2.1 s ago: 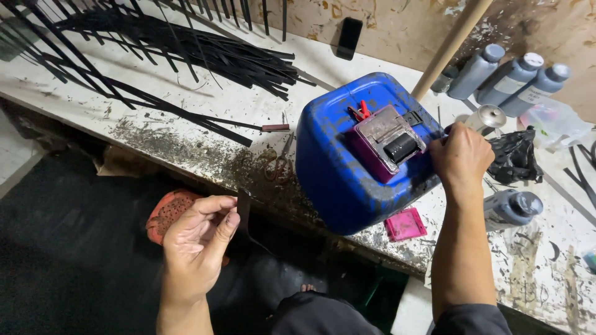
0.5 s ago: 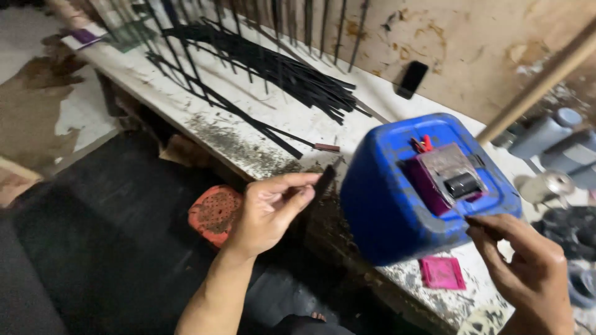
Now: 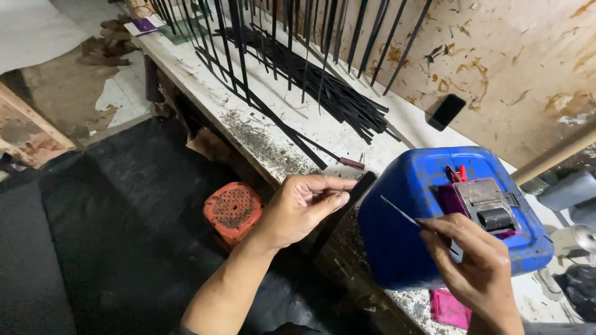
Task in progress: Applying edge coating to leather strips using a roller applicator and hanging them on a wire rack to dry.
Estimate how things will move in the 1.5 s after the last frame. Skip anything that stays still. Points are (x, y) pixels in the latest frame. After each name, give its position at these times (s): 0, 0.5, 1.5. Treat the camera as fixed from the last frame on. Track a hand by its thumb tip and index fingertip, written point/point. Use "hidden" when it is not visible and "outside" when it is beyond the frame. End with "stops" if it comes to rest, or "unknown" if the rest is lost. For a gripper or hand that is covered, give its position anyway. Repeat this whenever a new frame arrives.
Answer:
long black leather strip: (335, 219) (325, 227) (330, 217)
thin metal rod tool: (410, 219) (399, 208) (389, 207)
right hand: (423, 235)/(421, 226) (413, 223)/(409, 213) (401, 221)/(398, 213)

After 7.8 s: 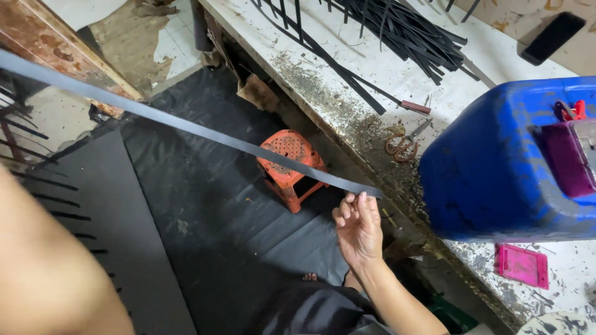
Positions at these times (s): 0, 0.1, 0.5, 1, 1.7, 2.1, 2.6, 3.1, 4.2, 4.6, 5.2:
long black leather strip: (186, 127) (184, 142) (231, 201) (243, 217) (265, 201) (279, 209) (311, 211) (334, 207) (338, 209) (344, 202) (340, 203)
right hand: (363, 195)/(361, 197) (359, 198)/(358, 200) (331, 209)/(330, 211) (277, 201)/(278, 206) (270, 207)/(269, 207) (291, 209)/(291, 213) (329, 209)/(325, 212) (342, 206)/(340, 210) (347, 205)/(350, 211) (351, 200)/(355, 206) (359, 196)/(365, 205)

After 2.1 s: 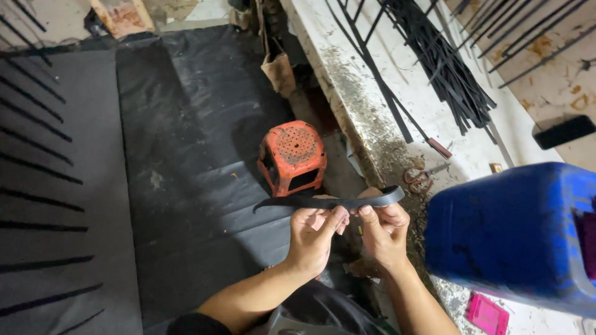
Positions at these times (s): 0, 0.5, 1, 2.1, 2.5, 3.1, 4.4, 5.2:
long black leather strip: (345, 202) (381, 214) (400, 217) (401, 220) (409, 216) (400, 215) (392, 214) (409, 211)
left hand: (343, 210)/(343, 217) (377, 218)/(382, 215) (390, 214)/(395, 216) (382, 214)/(386, 215) (385, 215)/(388, 216) (344, 215)/(344, 218) (373, 215)/(375, 212) (387, 212)/(392, 210)
right hand: (363, 207)/(357, 210) (397, 218)/(388, 219) (400, 218)/(395, 221) (399, 218)/(398, 224) (401, 215)/(402, 221) (412, 214)/(412, 223) (392, 216)/(389, 217) (395, 213)/(392, 215)

